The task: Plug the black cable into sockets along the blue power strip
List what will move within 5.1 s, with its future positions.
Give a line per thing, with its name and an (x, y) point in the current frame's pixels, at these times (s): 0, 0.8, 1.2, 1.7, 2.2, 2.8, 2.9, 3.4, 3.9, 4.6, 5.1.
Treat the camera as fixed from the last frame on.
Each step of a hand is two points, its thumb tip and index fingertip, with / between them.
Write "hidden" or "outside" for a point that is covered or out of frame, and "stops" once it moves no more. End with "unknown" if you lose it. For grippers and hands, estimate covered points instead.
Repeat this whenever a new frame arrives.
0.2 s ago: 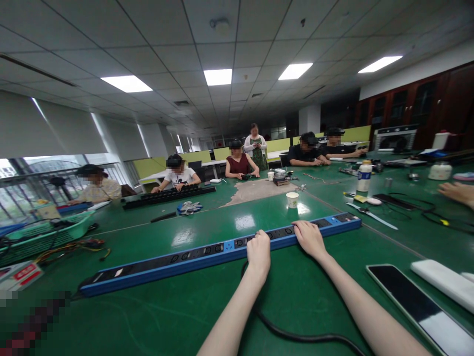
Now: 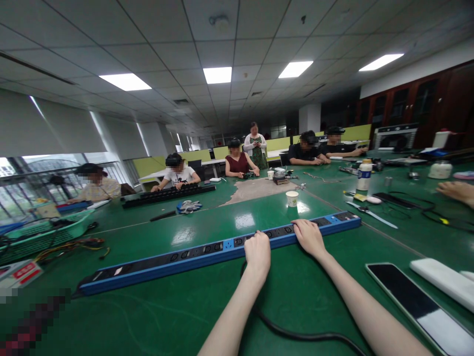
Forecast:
black power cable with plug: (276, 328) (275, 323) (269, 305) (262, 301) (278, 275) (269, 271) (270, 273) (275, 277) stops
left hand: (261, 239)/(260, 234) (260, 236)/(260, 235) (254, 220)/(254, 210) (254, 230)/(264, 224) (266, 239)/(259, 237) (243, 218)/(241, 216) (241, 223)/(240, 220) (239, 240)/(241, 236) stops
right hand: (298, 226)/(292, 224) (297, 226)/(291, 224) (295, 225)/(291, 223) (264, 231)/(261, 225) (271, 206)/(272, 203) (276, 218)/(281, 221) (276, 220)/(280, 222) (274, 221)/(280, 222) (272, 221)/(278, 221) (270, 224)/(276, 222) (270, 226)/(278, 226)

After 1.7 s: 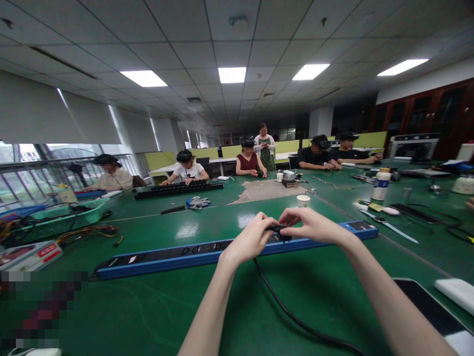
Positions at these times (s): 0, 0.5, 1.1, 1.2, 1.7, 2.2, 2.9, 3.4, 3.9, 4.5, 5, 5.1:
black power cable with plug: (281, 304) (295, 279) (282, 274) (282, 276) (286, 281) (288, 281) (289, 279) (288, 278) (305, 280) (305, 284) (308, 289) (308, 288)
left hand: (273, 231)/(283, 226) (282, 241)/(274, 238) (258, 218)/(255, 216) (254, 223)/(253, 220) (251, 239)/(253, 236) stops
right hand: (284, 233)/(279, 227) (290, 208)/(290, 206) (289, 221)/(293, 224) (289, 223)/(293, 225) (287, 224)/(292, 225) (285, 223)/(291, 224) (282, 226)/(288, 225) (283, 228)/(290, 229) (310, 212)/(315, 214) (323, 207)/(324, 211) (317, 230)/(314, 225) (317, 231)/(312, 226)

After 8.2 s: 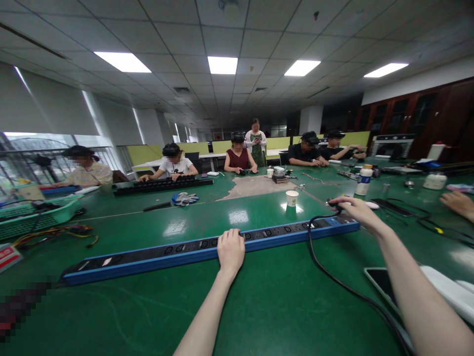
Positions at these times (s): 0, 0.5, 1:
black power cable with plug: (329, 275) (334, 267) (342, 258)
right hand: (340, 206)/(332, 204) (343, 216)/(344, 213) (338, 210)/(347, 215)

